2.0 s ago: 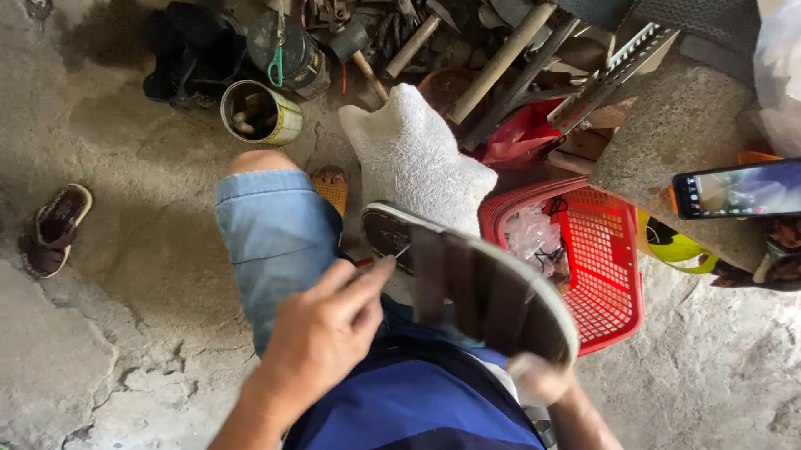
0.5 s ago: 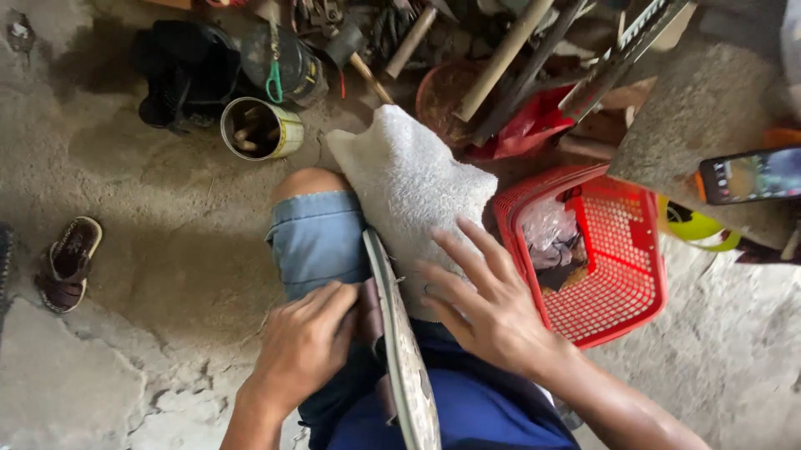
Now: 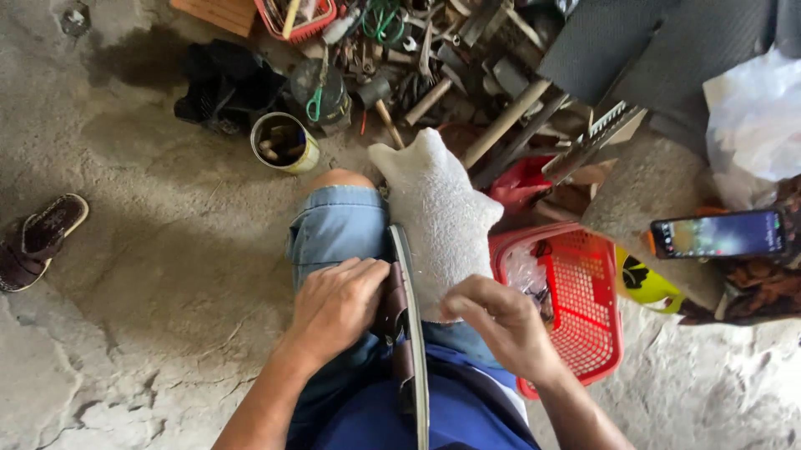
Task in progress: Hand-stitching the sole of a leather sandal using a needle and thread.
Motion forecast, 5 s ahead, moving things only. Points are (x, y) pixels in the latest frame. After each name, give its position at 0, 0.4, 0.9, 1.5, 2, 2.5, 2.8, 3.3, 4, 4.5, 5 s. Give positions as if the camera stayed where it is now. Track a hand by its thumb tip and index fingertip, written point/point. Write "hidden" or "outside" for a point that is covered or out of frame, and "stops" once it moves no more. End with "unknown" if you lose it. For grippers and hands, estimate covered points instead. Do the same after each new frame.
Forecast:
brown leather sandal: (405, 335) (404, 325) (413, 327) (423, 319) (418, 329) (420, 331) (420, 330) (415, 310) (448, 308) (455, 308) (443, 304)
stitching awl: hidden hidden (375, 292) (326, 318) (342, 301) (338, 289) (333, 285) (340, 288) (411, 280) (417, 280) (204, 364)
left hand: (379, 285)/(380, 279) (372, 272)/(375, 280) (377, 295)/(360, 294) (346, 310)/(326, 333) (349, 305)/(339, 319) (372, 283)/(357, 272) (361, 280)/(370, 285) (367, 276)/(349, 284) (399, 280)/(408, 249) (409, 281)/(408, 275) (239, 362)/(246, 366)
right hand: (455, 305)/(445, 313) (418, 295)/(413, 266) (447, 291)/(436, 280) (468, 322)/(444, 302) (379, 288)/(373, 265) (379, 273)/(381, 269) (380, 274)/(377, 265) (423, 415)/(439, 308) (508, 350)/(481, 342) (518, 349)/(489, 332) (490, 364)/(481, 352)

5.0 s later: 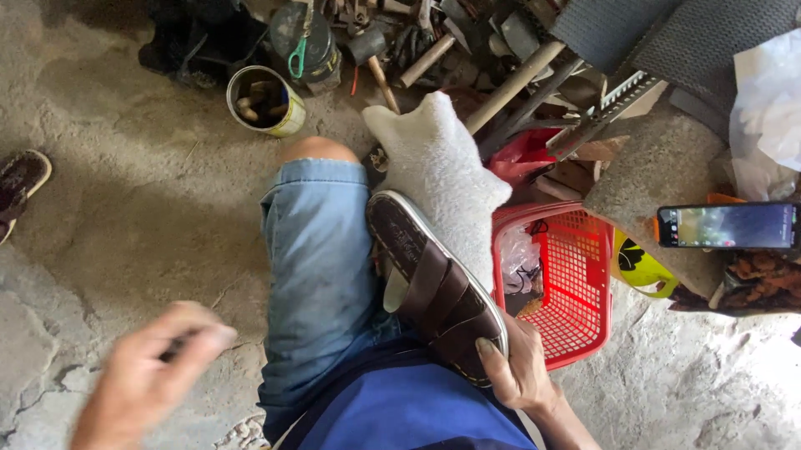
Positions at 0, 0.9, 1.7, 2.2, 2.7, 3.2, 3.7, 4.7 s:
brown leather sandal: (438, 288) (410, 294) (390, 302) (389, 308) (424, 292) (441, 280) (437, 283) (466, 309)
stitching awl: (179, 345) (356, 289) (333, 283) (337, 288) (341, 280) (415, 276) (452, 278) (437, 275)
left hand: (218, 343)/(226, 346) (360, 288)/(371, 266) (347, 283)/(362, 261) (350, 285)/(358, 262) (354, 279)/(357, 259) (397, 318)/(407, 275) (423, 318)/(450, 281) (403, 311)/(439, 273)
right hand: (484, 351)/(475, 338) (551, 280)/(535, 294) (430, 295)/(439, 298) (454, 339)/(453, 353) (456, 379)/(442, 309) (528, 280)/(501, 274) (525, 281)/(497, 271) (504, 414)/(492, 325)

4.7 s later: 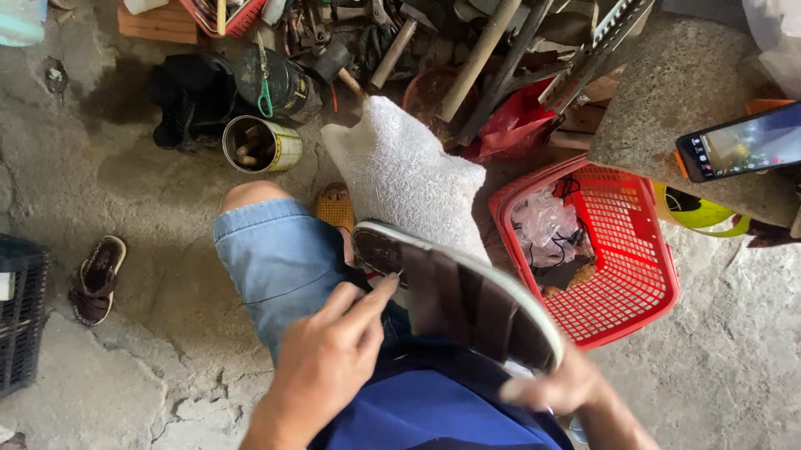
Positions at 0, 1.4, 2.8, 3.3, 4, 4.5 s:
brown leather sandal: (457, 297) (384, 337) (393, 330) (406, 325) (398, 315) (382, 335)
stitching awl: (396, 276) hidden hidden hidden (315, 326) (326, 309)
left hand: (370, 318)/(393, 276) (336, 314)/(342, 284) (354, 287)/(361, 303) (366, 298)/(357, 295) (337, 311)/(315, 340) (333, 306)/(320, 323)
right hand: (509, 402)/(490, 308) (428, 423)/(394, 342) (410, 296)/(397, 280) (425, 294)/(414, 282) (449, 325)/(424, 310) (334, 302)/(323, 268)

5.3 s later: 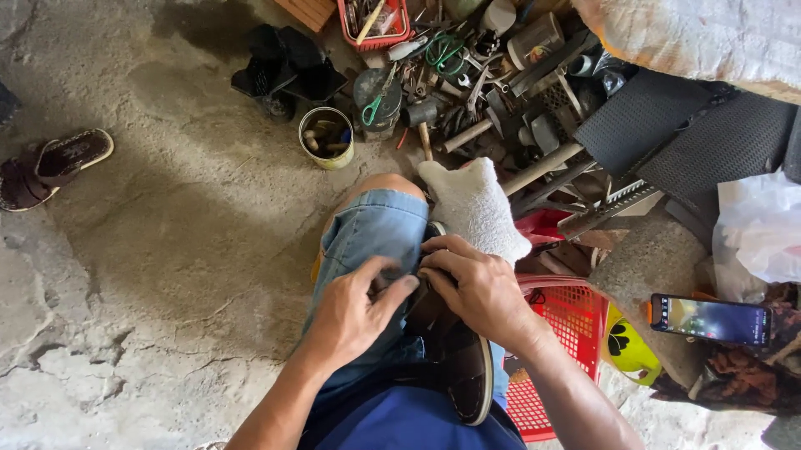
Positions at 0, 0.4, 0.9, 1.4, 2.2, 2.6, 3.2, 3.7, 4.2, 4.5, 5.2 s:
stitching awl: (382, 283) (387, 274) (390, 287) (414, 285) (451, 284) (411, 302) (218, 280) (420, 292) (432, 296) (435, 301) (432, 296)
left hand: (412, 287)/(400, 271) (412, 270)/(423, 261) (426, 290)/(419, 294) (402, 287)/(412, 285) (441, 278)/(454, 253) (429, 316)/(420, 322) (236, 283)/(222, 293) (419, 290)/(426, 285) (422, 295)/(438, 295) (427, 304)/(433, 296) (424, 297)/(430, 288)
right hand: (430, 274)/(428, 266) (433, 266)/(430, 261) (441, 276)/(439, 256) (477, 385)/(468, 370) (525, 357)/(497, 360) (506, 365)/(496, 366) (574, 346)/(579, 367) (470, 318)/(476, 270) (554, 299)/(550, 320) (549, 337)/(537, 338) (470, 395)/(487, 335)

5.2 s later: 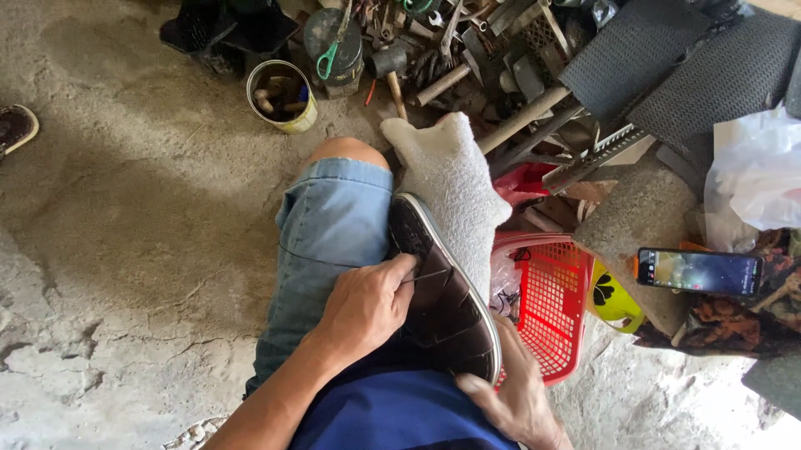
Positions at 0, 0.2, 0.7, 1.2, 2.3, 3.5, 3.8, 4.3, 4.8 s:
brown leather sandal: (444, 294) (451, 288) (449, 285) (445, 287) (374, 350) (357, 343) (379, 341) (394, 325) (387, 345)
stitching awl: (413, 280) (412, 259) (427, 278) (456, 279) hidden hidden hidden hidden (275, 327)
left hand: (405, 282)/(410, 272) (390, 291)/(402, 257) (402, 315)/(420, 278) (434, 311)/(453, 276) (372, 320)/(400, 302) (376, 309)/(386, 298) (387, 313)/(392, 308) (401, 293)/(390, 293) (322, 332)/(267, 340)
right hand: (457, 379)/(474, 315) (507, 343)/(489, 326) (526, 314)/(513, 301) (525, 314)/(510, 300) (440, 432)/(463, 347) (467, 308)/(478, 274) (508, 358)/(490, 358) (456, 308)/(451, 272) (463, 311)/(461, 286)

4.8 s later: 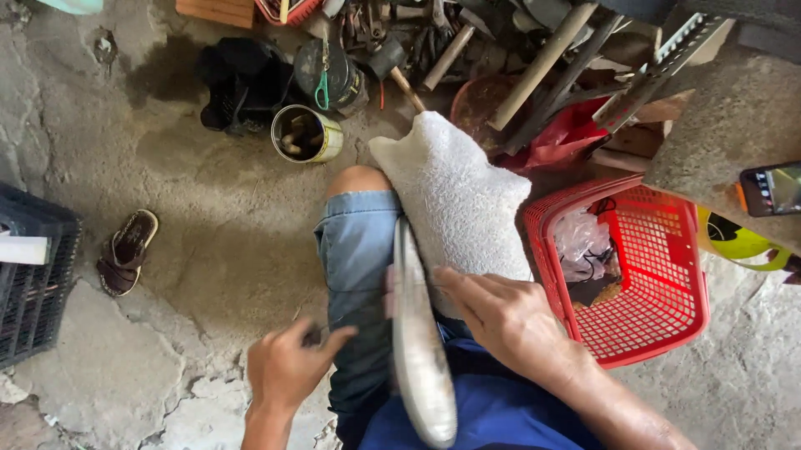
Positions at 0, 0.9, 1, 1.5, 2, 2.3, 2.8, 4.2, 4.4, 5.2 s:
brown leather sandal: (419, 331) (443, 324) (446, 318) (452, 325) (442, 342) (434, 326) (454, 312) (474, 277) stops
stitching awl: (313, 335) (368, 293) (368, 297) (365, 295) (375, 299) (374, 289) (404, 309) (431, 273) (429, 275) (437, 282)
left hand: (353, 332)/(312, 347) (382, 303)/(358, 318) (380, 302)/(361, 317) (379, 288)/(381, 279) (397, 301)/(402, 306) (383, 293)/(369, 279) (394, 318)/(399, 310) (422, 271)/(418, 266) (420, 275)/(415, 269) (425, 272)/(420, 283)
right hand: (456, 293)/(444, 269) (403, 275)/(406, 264) (405, 273)/(411, 256) (417, 269)/(411, 252) (411, 290)/(401, 281) (427, 313)/(436, 250) (476, 363)/(468, 319) (548, 300)/(511, 289) (543, 306)/(511, 291) (535, 314)/(507, 281)

